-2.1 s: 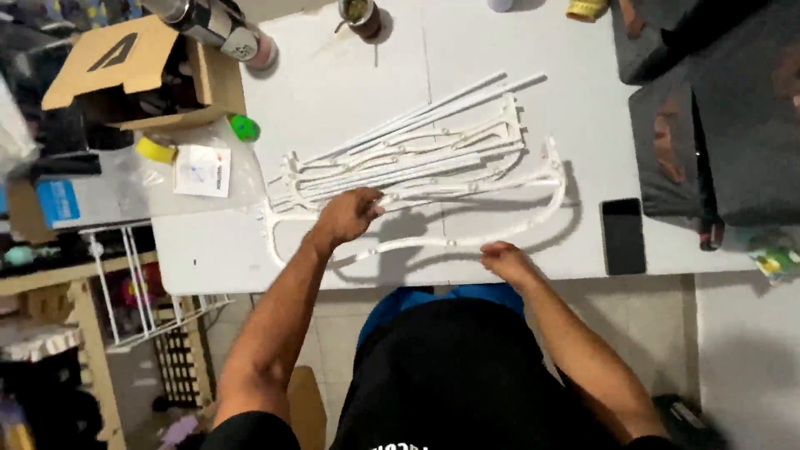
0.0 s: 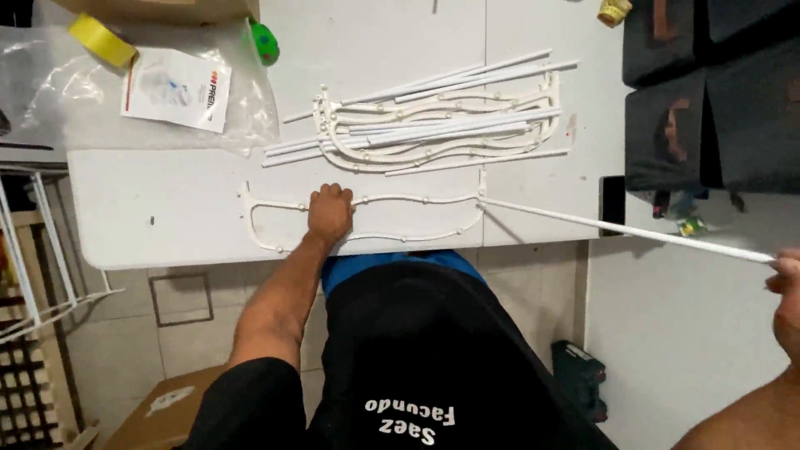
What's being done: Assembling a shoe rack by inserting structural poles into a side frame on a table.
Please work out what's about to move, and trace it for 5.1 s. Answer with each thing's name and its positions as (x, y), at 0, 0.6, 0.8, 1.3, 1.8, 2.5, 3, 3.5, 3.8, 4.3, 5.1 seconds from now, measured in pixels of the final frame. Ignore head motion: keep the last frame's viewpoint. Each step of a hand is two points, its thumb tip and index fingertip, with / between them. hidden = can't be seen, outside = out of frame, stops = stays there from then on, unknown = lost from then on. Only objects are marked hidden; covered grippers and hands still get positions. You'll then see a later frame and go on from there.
white pole: (631, 233) (609, 211) (610, 210) (588, 205) (592, 201) (593, 188) (586, 199) stops
white pole: hidden hidden hidden hidden hidden hidden (457, 121) (456, 122) (502, 98) (539, 323) (537, 326)
left hand: (351, 206)/(347, 199) (340, 203)/(344, 200) (340, 202)/(345, 200) (343, 202)/(346, 199) (343, 202)/(347, 198) (362, 191)/(366, 184) (396, 137)/(399, 133) (400, 139)/(402, 136) (388, 165)/(390, 165) (419, 266)/(402, 272) (454, 228)/(453, 227)
right hand: (787, 252)/(775, 252) (746, 223)/(744, 223) (744, 223)/(748, 220) (737, 212)/(682, 238) (708, 205)/(671, 230) (713, 193)/(650, 219) (712, 280)/(657, 263) (596, 314)/(561, 306) (551, 311)/(532, 306) (582, 351)/(541, 342) (546, 316)/(527, 340)

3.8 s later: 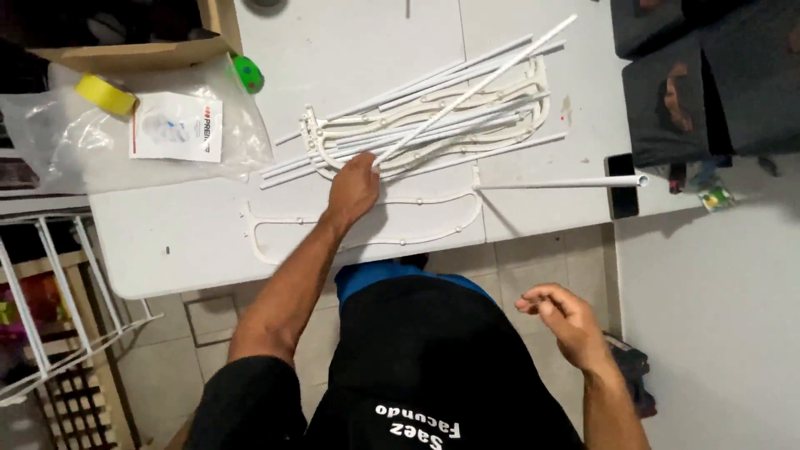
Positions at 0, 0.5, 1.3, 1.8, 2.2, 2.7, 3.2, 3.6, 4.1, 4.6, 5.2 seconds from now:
white pole: (472, 93) (527, 315) (534, 318) (549, 288) (548, 276) (522, 260) (528, 270) stops
white pole: hidden hidden hidden hidden hidden hidden hidden hidden (428, 131) (487, 120) (484, 342)
left hand: (371, 172)/(374, 173) (412, 268)/(396, 275) (451, 227)/(451, 226) (453, 229)/(457, 225) (455, 228)/(458, 226) (455, 228)/(458, 226) (424, 188)/(427, 186) (391, 141)/(395, 133) (393, 141)/(392, 139) (377, 152)/(379, 149) (390, 272)/(379, 273)
right hand: (539, 301)/(524, 298) (558, 339)/(524, 334) (524, 306)/(512, 333) (526, 249)/(525, 292) (510, 228)/(514, 273) (509, 233)/(508, 271) (517, 301)/(530, 273) (470, 347)/(476, 331) (459, 357)/(464, 344) (461, 344)/(460, 326) (424, 312)/(407, 292)

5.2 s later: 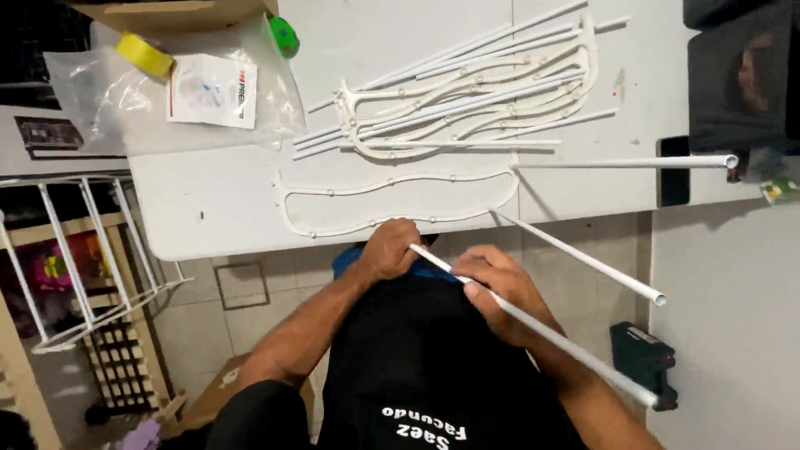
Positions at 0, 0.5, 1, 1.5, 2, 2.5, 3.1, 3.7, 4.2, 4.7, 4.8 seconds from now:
white wavy plastic side frame: (398, 202) (388, 198) (390, 202) (390, 201) (392, 199) (379, 192) (379, 192) (381, 191) (389, 199) stops
white pole: (531, 323) (497, 273) (493, 267) (512, 184) (508, 191) (533, 172) stops
white pole: (450, 144) (450, 144) (450, 144) (450, 144) (450, 144) (446, 136) (587, 86) (466, 308) (472, 321) (488, 296) (484, 291)
left hand: (428, 246)/(415, 245) (447, 185)/(456, 168) (454, 180)/(460, 177) (455, 180)/(463, 177) (455, 178)/(462, 176) (447, 150)/(453, 147) (433, 137)/(444, 134) (426, 220)/(433, 202) (432, 218)/(438, 215) stops
right hand: (468, 287)/(450, 266) (477, 237)/(463, 242) (466, 219)/(453, 229) (490, 172)/(483, 189) (484, 175)/(480, 194) (479, 196)/(502, 178) (423, 273)/(440, 245) (458, 264)/(441, 287) (439, 255)/(427, 284) (442, 235)/(431, 266) (441, 231)/(433, 262)

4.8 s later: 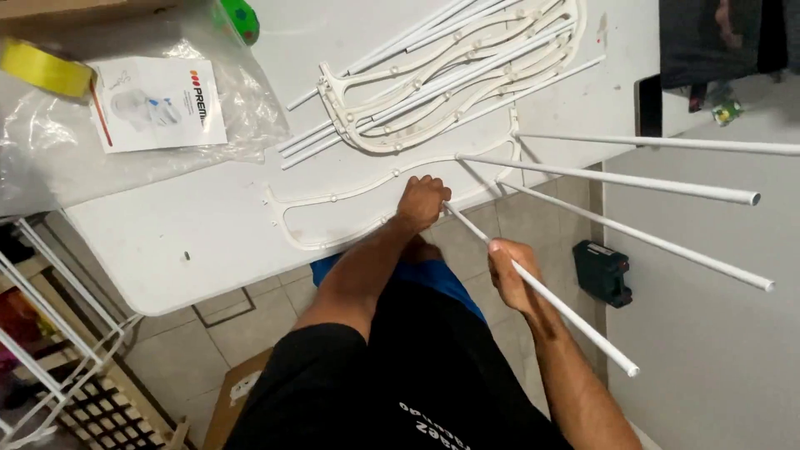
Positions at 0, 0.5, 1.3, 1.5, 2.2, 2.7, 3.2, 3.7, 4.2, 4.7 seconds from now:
white pole: (540, 288) (553, 260) (550, 270) stops
white pole: hidden hidden (415, 33) (416, 34) (413, 20) outside (426, 178) (382, 352) (593, 449) (487, 315)
white pole: hidden hidden (402, 36) (400, 41) (397, 29) outside (418, 134) (395, 295) (580, 387) (373, 105)
left hand: (441, 204)/(446, 201) (443, 198)/(444, 201) (392, 54)/(391, 31) (393, 50)/(391, 40) (387, 43)/(385, 29) (429, 11)/outside (437, 133)/(425, 82) (464, 418)/(455, 390) (401, 375)/(413, 355) (323, 205)/(329, 203)
right hand: (493, 241)/(492, 274) (490, 229)/(490, 234) (492, 319)/(489, 309) (494, 311)/(491, 304) (492, 309)/(487, 300) (482, 323)/(477, 313) (483, 319)/(477, 305) (469, 344)/(459, 321) (443, 413)/(429, 399) (430, 237)/(418, 251)

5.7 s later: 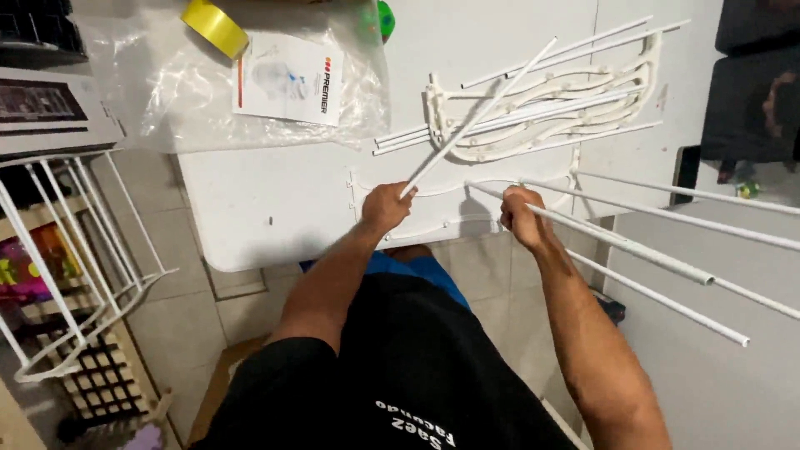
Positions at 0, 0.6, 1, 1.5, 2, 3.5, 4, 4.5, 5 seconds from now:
white wavy plastic side frame: (462, 205) (466, 222) (464, 230) (460, 208) stops
white pole: (589, 231) (577, 217) stops
white pole: (479, 117) (472, 123) (505, 356) (527, 343) (523, 338) (537, 292) stops
white pole: (556, 53) (556, 53) (556, 53) (556, 53) (556, 53) (556, 53) (556, 53) (552, 50) (596, 31)
left hand: (411, 194)/(413, 196) (405, 202)/(410, 202) (402, 276)/(411, 269) (435, 234)/(437, 221) (443, 225)/(444, 224) (447, 223)/(448, 222) (468, 168)/(475, 165) (514, 67)/(522, 54) (512, 66)/(518, 60)
right hand: (505, 201)/(504, 214) (493, 216)/(509, 201) (460, 334)/(438, 304) (501, 298)/(492, 314) (494, 300)/(490, 322) (494, 253)/(500, 279) (506, 308)/(512, 273) (525, 365)/(520, 358) (530, 354)/(521, 355)

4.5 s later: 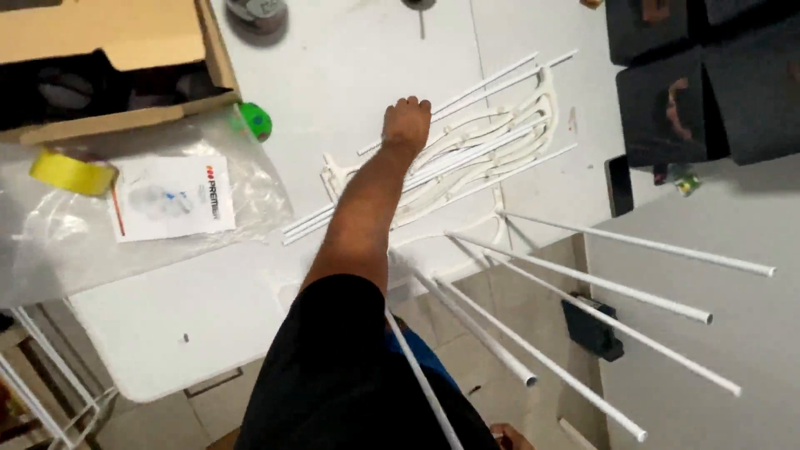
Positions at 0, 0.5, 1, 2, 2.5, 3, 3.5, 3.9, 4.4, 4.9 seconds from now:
white wavy plastic side frame: (398, 265) (398, 265) (398, 265) (388, 287) (379, 278) (363, 286) (346, 295) (272, 364) (352, 300) (359, 291)
white pole: (448, 104) (480, 89) (381, 213) outside (354, 441) (382, 368) (386, 345) stops
white pole: (492, 86) (481, 102) (262, 154) (328, 229) (340, 192) (343, 195) (297, 175) outside (440, 431) (420, 440)
left hand: (413, 128)/(418, 114) (404, 133)/(410, 124) (249, 330)/(250, 313) (266, 338)/(271, 329) (267, 296)/(270, 293) (267, 299)/(268, 292) (257, 306)/(255, 306) (259, 423)/(261, 418) (313, 334)/(321, 322) (318, 322)/(325, 319)
right hand: (494, 429)/(489, 421) (496, 418)/(489, 418) (424, 419)/(417, 404) (363, 419)/(357, 425) (337, 394)/(339, 410) (347, 330)/(348, 361) (325, 344)/(348, 319) outside (333, 449)/(325, 449) outside

